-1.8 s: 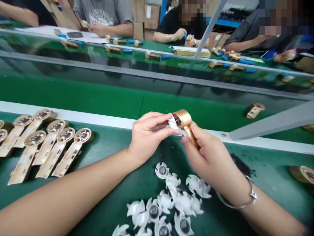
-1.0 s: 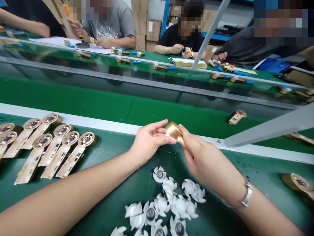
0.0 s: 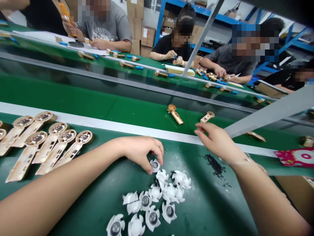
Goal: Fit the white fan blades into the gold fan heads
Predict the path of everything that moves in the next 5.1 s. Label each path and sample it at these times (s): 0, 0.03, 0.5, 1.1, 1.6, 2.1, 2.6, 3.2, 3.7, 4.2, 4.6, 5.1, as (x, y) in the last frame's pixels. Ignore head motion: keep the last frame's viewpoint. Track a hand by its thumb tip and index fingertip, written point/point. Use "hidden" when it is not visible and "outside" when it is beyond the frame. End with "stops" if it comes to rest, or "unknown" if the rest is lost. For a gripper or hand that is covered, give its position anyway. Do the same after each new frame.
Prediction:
gold fan housing: (208, 117) (208, 117) (208, 117) (208, 117) (208, 117) (208, 117) (208, 117) (175, 117) (163, 136) (163, 138) (163, 138) (163, 141)
white fan blade: (155, 165) (156, 162) (162, 149) (163, 140) (161, 141) (160, 140) (161, 141) (158, 129) (162, 132) (163, 132) (163, 133) (163, 139)
left hand: (150, 174)/(162, 166) (152, 172)/(162, 165) (169, 143)/(166, 144) (168, 142)/(168, 137) (168, 154)/(168, 137) (168, 151)/(166, 138) (170, 151)/(167, 142) (162, 131)/(165, 123) (164, 137)/(163, 128) (165, 138)/(166, 127) (164, 139)/(167, 128) (164, 149)/(167, 133)
right hand: (194, 132)/(194, 127) (199, 136)/(198, 133) (203, 158)/(202, 159) (183, 147)/(184, 148) (167, 141)/(165, 143) (167, 145)/(162, 143) (181, 119)/(180, 111) (185, 124)/(185, 114) (173, 139)/(170, 125) (173, 140)/(168, 124) (173, 140)/(168, 124) (173, 148)/(162, 128)

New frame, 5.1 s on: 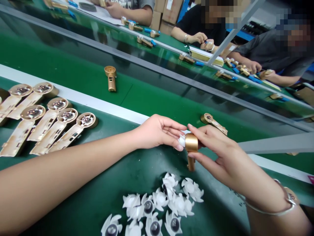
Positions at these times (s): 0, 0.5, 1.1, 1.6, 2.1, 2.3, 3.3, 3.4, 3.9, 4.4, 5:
gold fan housing: (191, 148) (189, 119) (74, 74) stops
gold fan housing: (213, 123) (213, 123) (213, 123) (213, 123) (213, 123) (213, 123) (189, 126) (192, 124) (189, 127) (185, 129) (186, 130)
white fan blade: hidden (169, 192) (181, 142) (180, 139) (182, 143) (182, 143) (178, 126) (178, 124) (177, 125) stops
left hand: (183, 153)/(187, 132) (173, 179)/(188, 163) (187, 152)/(184, 145) (185, 151)/(188, 135) (188, 154)/(192, 145) (187, 153)/(190, 145) (184, 133)/(175, 122) (184, 132)/(174, 123) (183, 132)/(175, 125) (182, 136)/(173, 127) (180, 133)/(172, 122)
right hand: (194, 154)/(185, 126) (187, 105)/(191, 110) (223, 168)/(218, 165) (207, 151)/(205, 155) (189, 142)/(187, 146) (190, 147)/(185, 147) (185, 133)/(184, 122) (187, 134)/(184, 121) (189, 137)/(184, 121) (186, 138)/(181, 133) (187, 140)/(184, 122)

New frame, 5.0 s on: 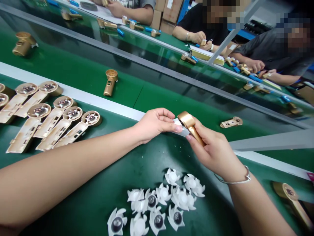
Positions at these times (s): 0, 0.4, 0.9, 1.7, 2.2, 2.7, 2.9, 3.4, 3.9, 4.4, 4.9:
gold fan housing: (190, 125) (190, 128) (192, 108) (153, 96) stops
white fan blade: (172, 176) (172, 176) (172, 176) (171, 155) (191, 141) (189, 141) (189, 140) (190, 144) (180, 138) (178, 123) (177, 118)
left hand: (182, 130)/(174, 120) (187, 132)/(176, 119) (181, 146)/(187, 130) (177, 167)/(180, 162) (197, 150)/(193, 138) (198, 152)/(195, 140) (198, 150)/(195, 140) (199, 154)/(194, 144) (190, 147)/(186, 141) (188, 122)/(184, 118) (185, 116)/(182, 113)
right hand: (189, 137)/(186, 119) (188, 140)/(182, 131) (189, 114)/(191, 106) (225, 163)/(223, 168) (200, 139)/(197, 143) (199, 145)/(195, 147) (197, 144)/(194, 147) (200, 148)/(198, 151) (237, 167)/(231, 167) (193, 152)/(188, 152) (178, 147)/(178, 152)

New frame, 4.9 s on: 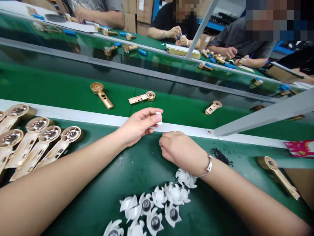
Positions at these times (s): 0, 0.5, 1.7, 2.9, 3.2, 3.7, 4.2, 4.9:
gold fan housing: (142, 98) (142, 98) (161, 109) (176, 120) (115, 106) (25, 87) stops
white fan blade: (159, 118) (167, 125) (158, 122) (170, 116) hidden hidden hidden hidden
white fan blade: (183, 176) (183, 176) (183, 176) (183, 176) (183, 176) (183, 176) (183, 176) (179, 169)
left hand: (163, 115)/(162, 113) (169, 132)/(168, 120) (155, 121)/(162, 115) (171, 121)/(175, 123) (172, 125)/(170, 112) (154, 129)/(153, 126) (120, 94)/(107, 93) (196, 189)/(183, 173)
right hand: (166, 146)/(166, 150) (174, 125)/(171, 129) (161, 115)/(165, 104) (166, 125)/(168, 102) (140, 98)/(147, 102) (231, 122)/(227, 127) (225, 146)/(220, 149) (203, 139)/(204, 145)

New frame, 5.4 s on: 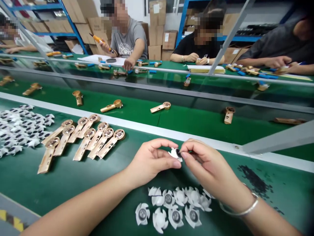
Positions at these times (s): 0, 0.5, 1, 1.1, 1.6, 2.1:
gold fan housing: (161, 107) (161, 107) (161, 107) (142, 105) (164, 134) (168, 137)
white fan blade: (175, 154) (176, 158) (155, 131) stops
left hand: (181, 166)/(178, 149) (181, 169)/(181, 148) (153, 131)/(156, 121) (150, 130)/(155, 119) (154, 140)/(150, 125) (155, 143)/(153, 127)
right hand: (184, 154)/(184, 160) (183, 158)/(181, 163) (155, 108)/(153, 97) (147, 106)/(146, 99) (166, 139)/(169, 122) (166, 142)/(165, 122)

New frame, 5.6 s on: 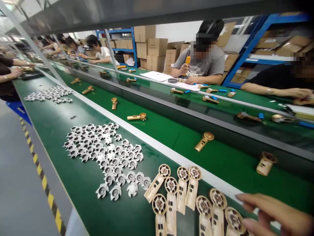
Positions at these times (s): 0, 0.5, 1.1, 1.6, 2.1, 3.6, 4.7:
gold fan housing: (160, 215) (159, 224) (114, 171) (113, 133) (123, 140) (126, 119) (118, 110)
white fan blade: hidden hidden hidden hidden (132, 151) (131, 122) hidden
white fan blade: (146, 183) (146, 183) (146, 183) (146, 183) (146, 183) (146, 183) (173, 189)

